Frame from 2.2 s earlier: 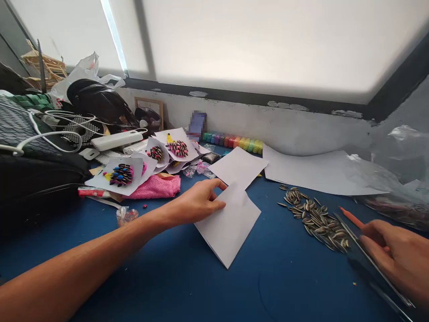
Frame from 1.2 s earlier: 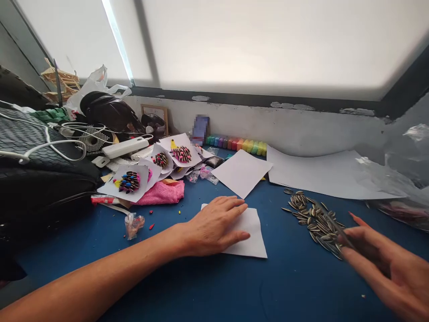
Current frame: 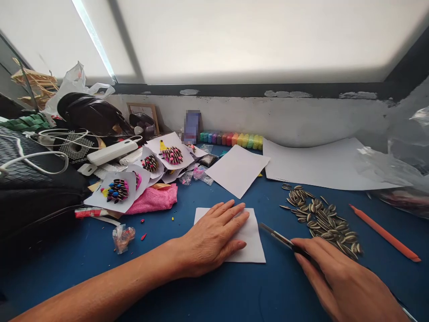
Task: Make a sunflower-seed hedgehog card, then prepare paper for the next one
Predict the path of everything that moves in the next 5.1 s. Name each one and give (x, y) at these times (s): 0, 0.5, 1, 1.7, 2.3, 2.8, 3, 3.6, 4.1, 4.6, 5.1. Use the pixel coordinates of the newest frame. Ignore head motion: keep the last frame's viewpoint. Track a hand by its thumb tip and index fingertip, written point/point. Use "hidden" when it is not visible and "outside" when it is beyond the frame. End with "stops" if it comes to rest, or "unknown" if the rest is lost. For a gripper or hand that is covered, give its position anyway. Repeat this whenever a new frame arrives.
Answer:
slim metal utility knife: (292, 245) (290, 247) (291, 248) (291, 246) (290, 245) (290, 246) (290, 245) (289, 249) (289, 249) (290, 266) (286, 261)
left hand: (244, 244)/(251, 216) (243, 242)/(253, 223) (242, 244)/(253, 223) (243, 243)/(249, 214) (243, 244)/(248, 213) (243, 244)/(248, 212) (243, 245)/(248, 215) (241, 245)/(249, 211) (240, 244)/(250, 208) (241, 242)/(252, 229) (239, 244)/(256, 223)
right hand: (297, 252)/(288, 247) (297, 253)/(285, 246) (296, 257)/(286, 244) (298, 250)/(289, 245) (299, 251)/(289, 244) (298, 251)/(288, 246) (300, 252)/(287, 243) (300, 255)/(290, 255) (297, 253)/(288, 251) (305, 268)/(283, 263) (301, 265)/(285, 259)

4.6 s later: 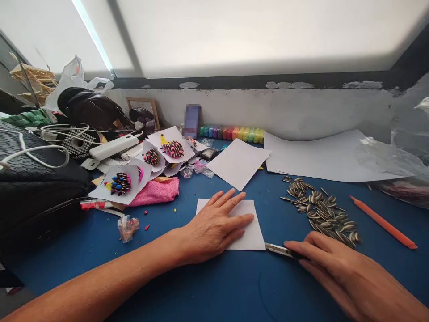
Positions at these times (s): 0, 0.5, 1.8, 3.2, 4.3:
small folded white paper (cut into squares): (235, 225) (233, 223) (228, 214) stops
slim metal utility knife: (290, 253) (286, 248) (279, 245) (273, 247) (256, 245)
left hand: (242, 231)/(253, 219) (240, 233)/(257, 213) (241, 235)/(259, 234) (233, 230)/(259, 236) (233, 230)/(260, 226)
right hand: (304, 254)/(283, 251) (301, 251)/(285, 247) (298, 255)/(281, 243) (306, 268)/(273, 243) (290, 265)/(256, 246)

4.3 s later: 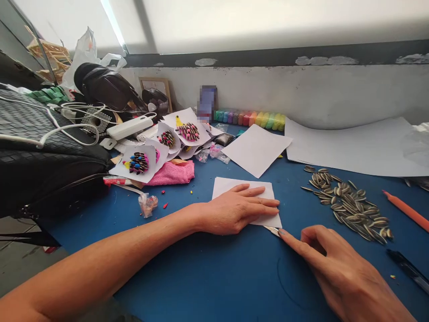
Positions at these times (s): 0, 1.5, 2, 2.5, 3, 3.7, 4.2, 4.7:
small folded white paper (cut into squares): (245, 199) (256, 204) (256, 204) (255, 204) (256, 204) stops
slim metal utility knife: (277, 233) (286, 232) (284, 234) (272, 232) (270, 234) (274, 227) (268, 230) (266, 230)
left hand: (252, 216)/(281, 215) (254, 216)/(275, 217) (254, 217)/(275, 218) (254, 218)/(274, 217) (254, 219)/(275, 218) (257, 214)/(268, 216) (241, 224)/(263, 212) (238, 223)/(263, 214)
right hand: (315, 256)/(278, 233) (321, 254)/(291, 231) (317, 252)/(287, 234) (306, 253)/(276, 233) (304, 253)/(272, 232) (305, 247)/(277, 225) (302, 250)/(271, 226) (306, 248)/(270, 228)

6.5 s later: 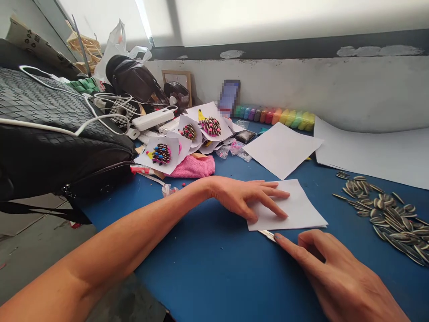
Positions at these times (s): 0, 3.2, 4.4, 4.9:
small folded white paper (cut into squares): (287, 206) (291, 170) (300, 149) (328, 147)
white rectangular paper sheet: (282, 149) (282, 149) hidden (316, 246)
slim metal utility knife: (271, 236) outside stops
left hand: (251, 219)/(287, 220) (283, 162)/(268, 169) (281, 161)/(282, 153) (314, 153)/(314, 151)
right hand: (316, 259)/(277, 236) (333, 195)/(325, 201) unknown

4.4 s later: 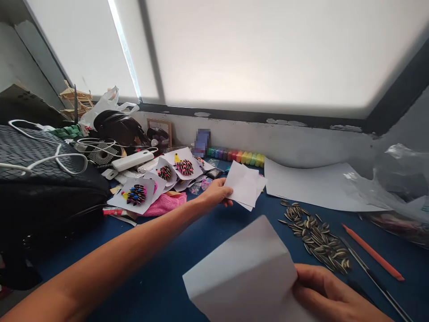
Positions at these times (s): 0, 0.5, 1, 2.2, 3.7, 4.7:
small folded white paper (cut into squares): (245, 185) (263, 182) (262, 191) stops
white rectangular paper sheet: hidden (259, 262) (263, 243) hidden (262, 255) (260, 255)
left hand: (234, 194)/(234, 188) (256, 188)/(256, 186) (238, 191)/(248, 208) (231, 216)/(249, 211) (247, 242)/(252, 246) (241, 249)/(243, 245)

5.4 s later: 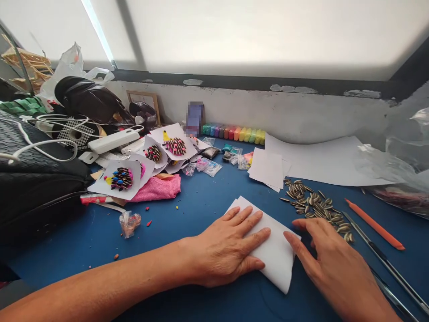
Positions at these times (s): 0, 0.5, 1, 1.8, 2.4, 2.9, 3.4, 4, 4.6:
white rectangular paper sheet: (265, 243) (272, 233) (267, 243) (265, 250) (264, 250) (267, 253) (258, 241) (254, 228) (254, 230)
left hand: (267, 270)/(271, 232) (259, 222)/(256, 184) (256, 207)/(243, 213) (253, 207)/(240, 217) (255, 205)/(239, 217) (254, 205)/(246, 212) (236, 200)/(230, 208) (262, 248)/(261, 216) (262, 254)/(261, 213)
right hand: (287, 231)/(291, 230) (294, 227)/(299, 238) (297, 227)/(297, 238) (292, 231)/(293, 246) (290, 233)/(292, 250) (285, 230)/(288, 251) (279, 218)/(280, 234) (265, 209)/(267, 217) (269, 207)/(267, 209)

